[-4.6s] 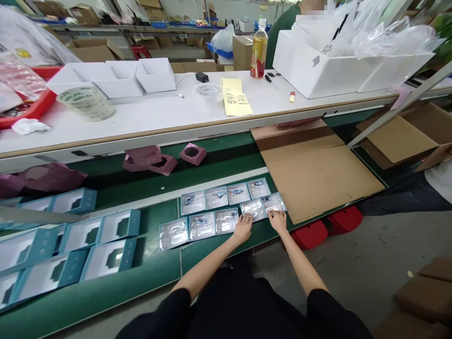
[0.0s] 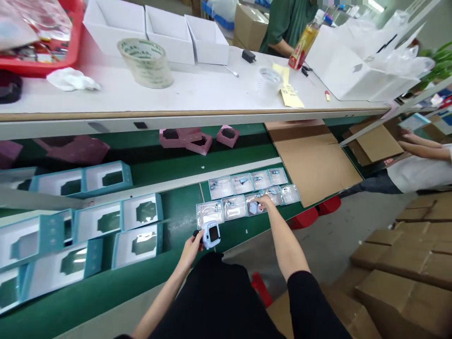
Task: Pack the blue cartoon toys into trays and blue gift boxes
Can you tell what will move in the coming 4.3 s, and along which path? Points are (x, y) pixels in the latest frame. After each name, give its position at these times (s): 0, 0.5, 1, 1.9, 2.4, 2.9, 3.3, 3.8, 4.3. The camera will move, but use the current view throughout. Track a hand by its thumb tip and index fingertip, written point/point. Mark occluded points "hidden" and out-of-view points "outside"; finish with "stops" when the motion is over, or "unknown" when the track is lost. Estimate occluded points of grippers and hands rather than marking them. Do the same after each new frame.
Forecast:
blue box with clear tray: (234, 207) (234, 207) (234, 207) (234, 208) (238, 216) hidden hidden hidden hidden
blue Mickey toy camera: (210, 234) (193, 235) (231, 216) (236, 209) (237, 216) hidden hidden hidden hidden
blue Mickey toy camera: hidden hidden hidden hidden hidden hidden hidden outside (285, 225)
left hand: (206, 229)/(203, 241) (186, 237)/(188, 245) (226, 211)/(229, 223) (238, 213)/(241, 209) (245, 233)/(244, 219) outside outside outside (287, 219)/(285, 214)
right hand: (253, 200)/(257, 199) (258, 201)/(257, 201) (240, 226)/(238, 205) (244, 212)/(243, 210) outside outside outside outside outside

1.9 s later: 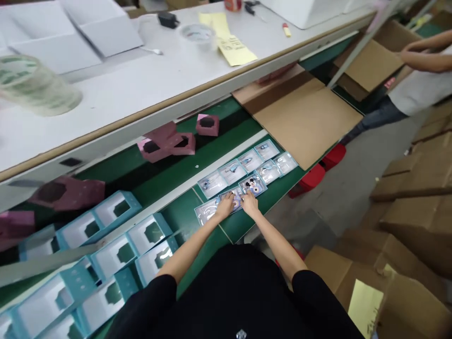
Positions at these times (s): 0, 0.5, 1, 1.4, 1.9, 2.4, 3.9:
blue box with clear tray: (232, 200) (238, 205) hidden hidden hidden hidden (242, 192)
blue Mickey toy camera: (235, 200) (238, 206) hidden hidden hidden hidden (242, 192)
blue Mickey toy camera: hidden hidden hidden hidden (374, 317) outside (268, 171)
blue Mickey toy camera: hidden hidden hidden hidden (393, 306) (280, 201) (261, 219)
left hand: (236, 203)/(239, 198) (250, 219)/(246, 206) (404, 288)/(405, 274) (352, 286)/(354, 279) (391, 316)/(389, 296) (278, 195)/(277, 190) (258, 220)/(252, 217)
right hand: (242, 200)/(241, 198) outside (365, 310)/(366, 317) (351, 289)/(353, 289) (387, 333)/(370, 317) outside (267, 171)/(265, 168)

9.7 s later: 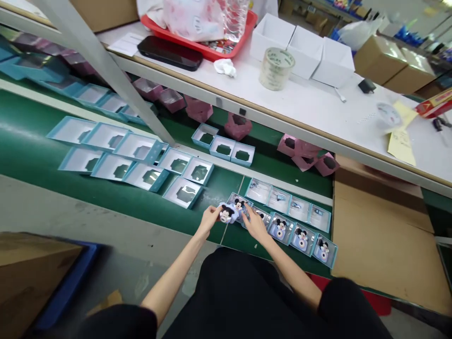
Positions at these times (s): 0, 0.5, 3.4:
blue Mickey toy camera: (227, 213) (266, 190) (262, 194)
left hand: (221, 207)/(214, 215) (262, 186)/(261, 192) outside
right hand: (241, 210)/(242, 202) (262, 196)/(265, 190) (259, 200)/(260, 188)

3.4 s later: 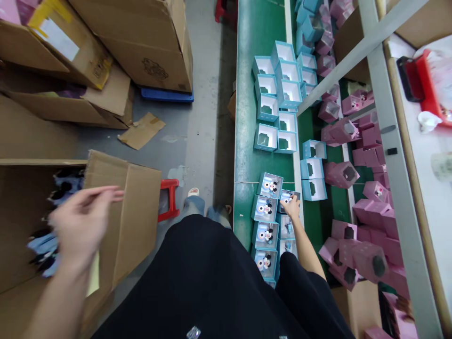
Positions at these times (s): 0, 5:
right hand: (281, 200)/(290, 198) (189, 229)/(194, 219)

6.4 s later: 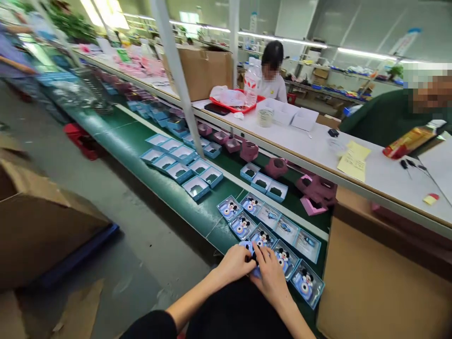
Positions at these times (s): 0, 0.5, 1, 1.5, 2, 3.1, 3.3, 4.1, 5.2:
blue Mickey toy camera: (256, 266) (278, 223) (266, 212) (267, 213) (267, 215) (278, 212) (278, 212) (278, 212) hidden
blue Mickey toy camera: (246, 250) (216, 209) (213, 198) (210, 190) (218, 190) (299, 238) (302, 239) (289, 229) hidden
left hand: (252, 262)/(249, 271) (220, 210)/(217, 219) (213, 197)/(211, 206) (211, 189)/(208, 197) (220, 190)/(216, 197) (301, 234)/(303, 220) (301, 246)/(309, 227) (288, 234)/(296, 227) unknown
right hand: (252, 274)/(252, 244) (286, 215)/(283, 219) (262, 206)/(271, 207) (263, 207)/(276, 207) (267, 219)/(269, 213) (301, 239)/(301, 227) (311, 240)/(302, 230) (320, 268)/(316, 266) outside

